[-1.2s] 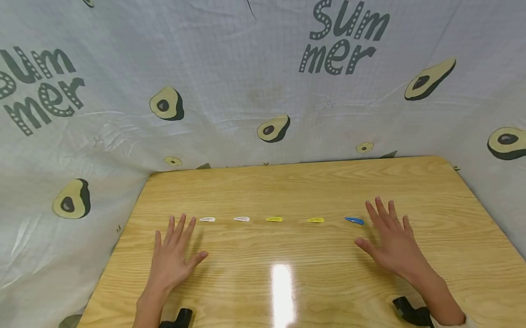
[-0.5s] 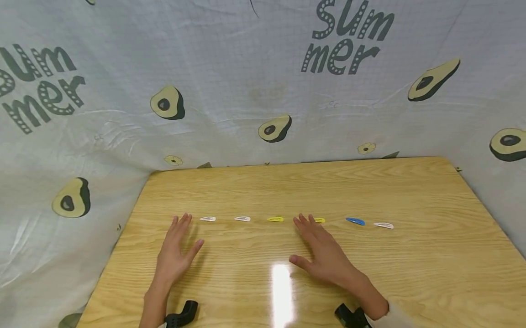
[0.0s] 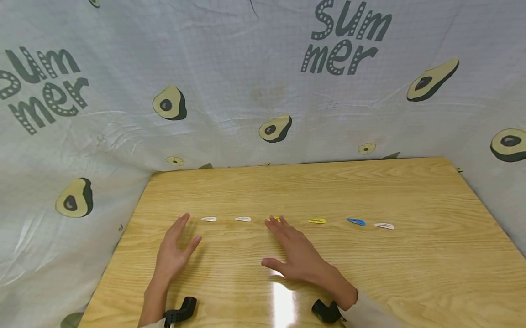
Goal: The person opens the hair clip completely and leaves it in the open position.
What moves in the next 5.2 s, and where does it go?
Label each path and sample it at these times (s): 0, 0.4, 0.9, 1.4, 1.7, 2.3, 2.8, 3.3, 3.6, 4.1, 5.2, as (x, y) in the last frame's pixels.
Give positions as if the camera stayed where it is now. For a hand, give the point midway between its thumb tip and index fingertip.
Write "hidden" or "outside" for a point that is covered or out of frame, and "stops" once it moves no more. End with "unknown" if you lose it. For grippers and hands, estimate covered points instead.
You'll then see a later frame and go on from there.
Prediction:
white snap hair clip: (210, 220) (210, 220) (210, 220) (210, 220) (210, 220) (209, 218) (210, 219) (209, 223) (207, 223) (211, 221) (242, 225)
left hand: (191, 226) (188, 223) (193, 220) (197, 220) (199, 221) (201, 219) (201, 220) (199, 224) (199, 224) (201, 222) (234, 227)
right hand: (261, 240) (244, 240) (233, 230) (221, 225) (217, 225) (213, 223) (211, 219) (208, 224) (208, 223) (213, 221) (245, 225)

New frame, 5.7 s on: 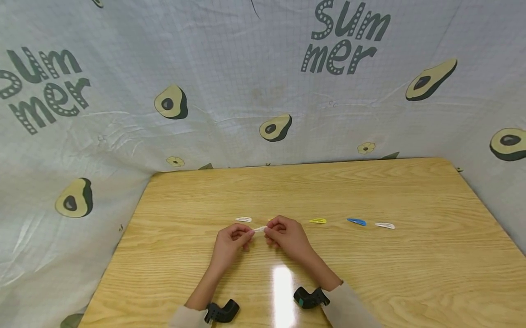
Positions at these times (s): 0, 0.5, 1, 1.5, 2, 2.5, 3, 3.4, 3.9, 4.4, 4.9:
white snap hair clip: (260, 229) (271, 232) (281, 235) (290, 238) stops
left hand: (250, 233) (261, 233) (271, 237) (280, 240) stops
right hand: (262, 229) (272, 233) (282, 237) (292, 240) stops

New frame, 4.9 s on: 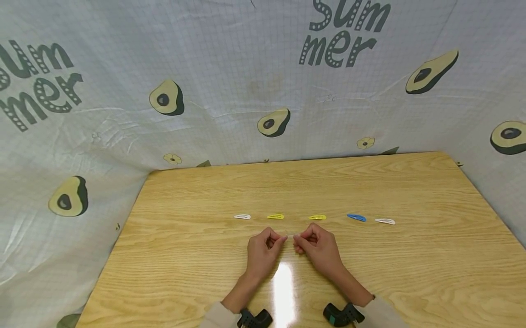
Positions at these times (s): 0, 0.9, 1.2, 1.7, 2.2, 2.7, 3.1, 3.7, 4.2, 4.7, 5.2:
white snap hair clip: (291, 236) (276, 233) (267, 230) (248, 231) (231, 225) (220, 224) (215, 222) (211, 221) stops
left hand: (281, 240) (266, 234) (257, 232) (239, 232) (222, 226) (210, 225) (205, 223) (200, 222) stops
right hand: (293, 239) (281, 238) (271, 236) (252, 233) (235, 226) (223, 224) (218, 223) (214, 221) stops

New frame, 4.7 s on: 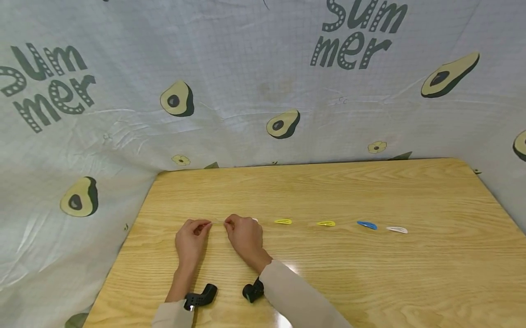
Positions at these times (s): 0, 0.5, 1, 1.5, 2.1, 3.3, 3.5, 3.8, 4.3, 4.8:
white snap hair clip: (255, 220) (255, 220) (255, 220) (255, 220) (248, 221) (246, 224) (246, 224) (248, 226) (254, 228) (265, 234)
left hand: (207, 224) (206, 224) (205, 223) (219, 221) (239, 220) (240, 220) (240, 221) (240, 221) (247, 223) (255, 227)
right hand: (222, 223) (221, 223) (223, 221) (234, 220) (249, 220) (248, 224) (248, 223) (250, 223) (257, 224) (266, 228)

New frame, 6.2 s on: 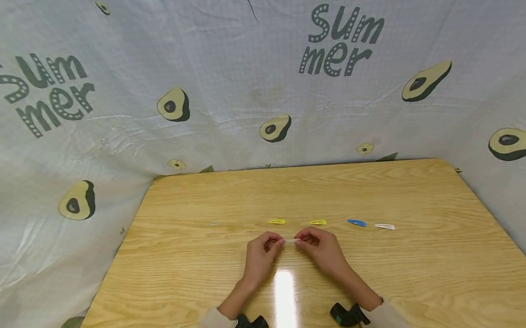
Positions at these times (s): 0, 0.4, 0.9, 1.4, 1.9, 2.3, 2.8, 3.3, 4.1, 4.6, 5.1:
white snap hair clip: (290, 240) (291, 242) (290, 243) (292, 243) (291, 242) (291, 243) (292, 241) (288, 240) (269, 240) (255, 236) (245, 226)
left hand: (280, 241) (282, 242) (281, 245) (281, 246) (281, 248) (281, 248) (282, 244) (278, 243) (258, 242) (244, 237) (234, 227)
right hand: (291, 240) (292, 242) (293, 243) (292, 244) (294, 244) (293, 243) (294, 242) (291, 242) (272, 243) (257, 236) (247, 228)

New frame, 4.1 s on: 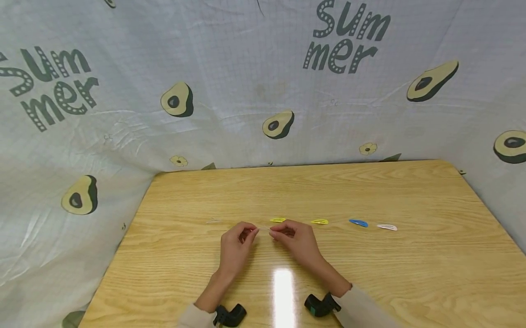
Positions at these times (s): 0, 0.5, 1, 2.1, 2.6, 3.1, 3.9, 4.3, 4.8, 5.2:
white snap hair clip: (265, 230) (252, 225) (243, 215) (235, 213) (234, 216) (235, 216) (238, 216) stops
left hand: (254, 230) (242, 225) (232, 215) (225, 216) (224, 218) (226, 218) (228, 219) (228, 218) (229, 217) (237, 218)
right hand: (267, 232) (254, 225) (245, 216) (237, 213) (237, 215) (238, 216) (240, 217) (240, 216) (241, 215) (255, 212)

